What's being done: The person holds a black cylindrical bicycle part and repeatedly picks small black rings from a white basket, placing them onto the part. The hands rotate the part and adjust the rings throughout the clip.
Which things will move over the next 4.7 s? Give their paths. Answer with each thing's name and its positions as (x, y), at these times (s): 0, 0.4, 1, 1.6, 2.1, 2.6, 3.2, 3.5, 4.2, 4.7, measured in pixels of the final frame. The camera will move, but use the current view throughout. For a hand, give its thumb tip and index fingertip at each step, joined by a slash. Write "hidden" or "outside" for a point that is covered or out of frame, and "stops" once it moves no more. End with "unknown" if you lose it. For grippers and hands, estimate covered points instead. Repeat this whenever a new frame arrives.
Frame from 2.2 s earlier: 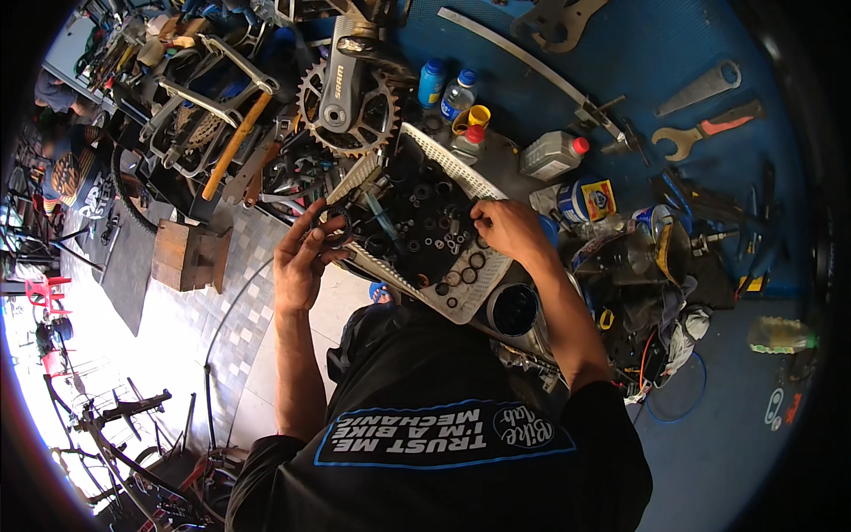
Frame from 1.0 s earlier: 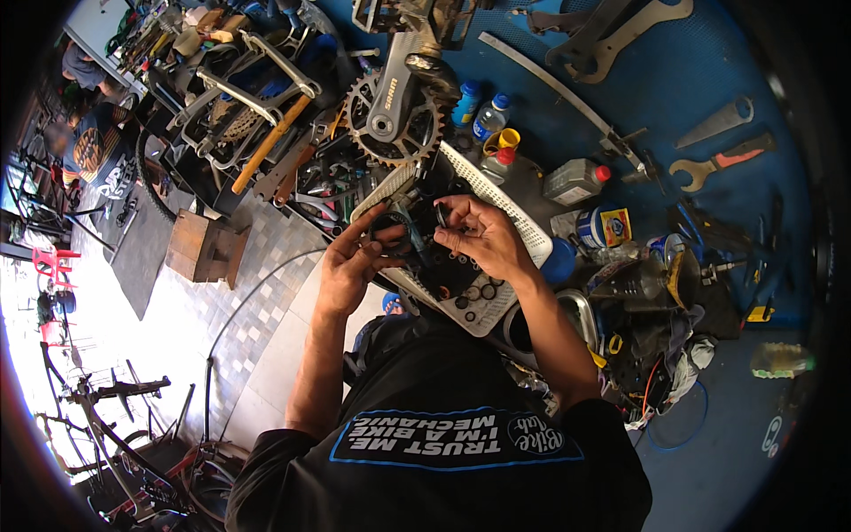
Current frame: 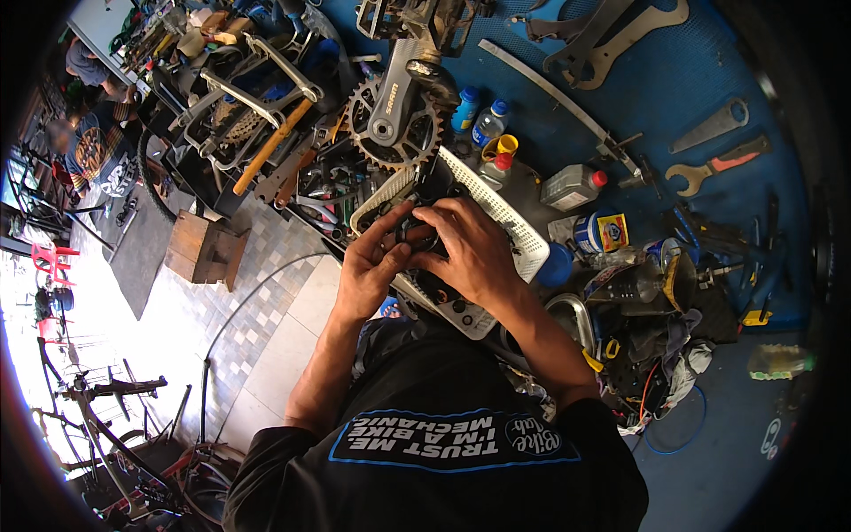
black cylindrical bicycle part: (415, 234) (414, 234) (417, 244) (414, 233) (408, 224) (408, 241) (418, 276) (421, 283) (421, 299) (424, 281)
left hand: (408, 246)/(406, 204) (407, 246)/(405, 204) (405, 257)/(405, 206) (400, 244)/(403, 211) (391, 229)/(396, 209) (393, 255)/(398, 221) (402, 274)/(397, 237) (406, 282)/(403, 252) (420, 294)/(409, 273) (425, 293)/(409, 270)
right hand: (419, 258)/(421, 207) (418, 258)/(414, 206) (430, 249)/(431, 220) (425, 236)/(433, 226) (430, 224)/(425, 220) (435, 258)/(435, 230) (444, 285)/(443, 278) (446, 291)/(451, 272) (448, 309)/(447, 286) (447, 293)/(454, 260)

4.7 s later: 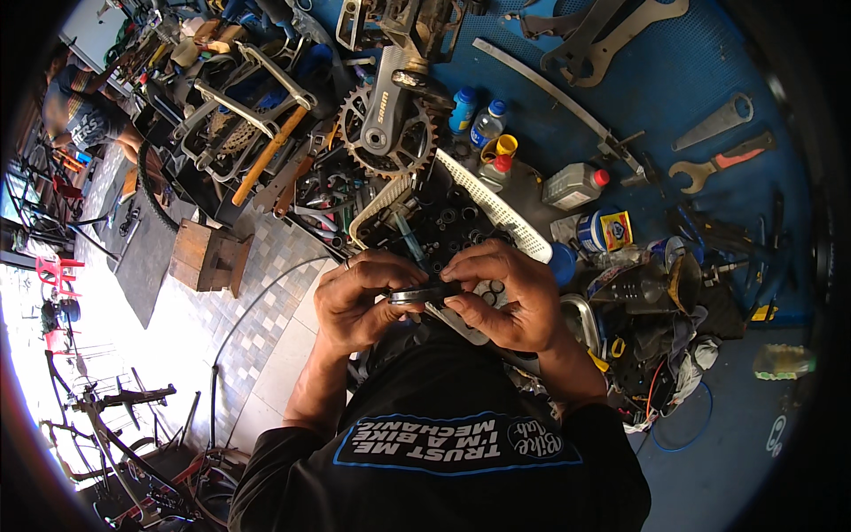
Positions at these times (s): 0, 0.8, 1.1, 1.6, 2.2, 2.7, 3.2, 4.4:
black cylindrical bicycle part: (422, 294) (423, 265) (424, 268) (424, 244) (426, 243) (427, 244) (423, 234) (430, 249)
left hand: (423, 306)/(407, 283) (419, 296)/(406, 268) (414, 289)/(402, 264) (395, 258)/(403, 245) (403, 253)/(399, 250) (403, 250)/(404, 250) (401, 238)/(404, 224) (400, 241)/(413, 230)
right hand: (446, 306)/(452, 273) (446, 285)/(445, 242) (438, 290)/(440, 250) (442, 248)/(438, 238) (443, 236)/(438, 226) (441, 236)/(444, 225) (440, 247)/(445, 224) (451, 255)/(446, 243)

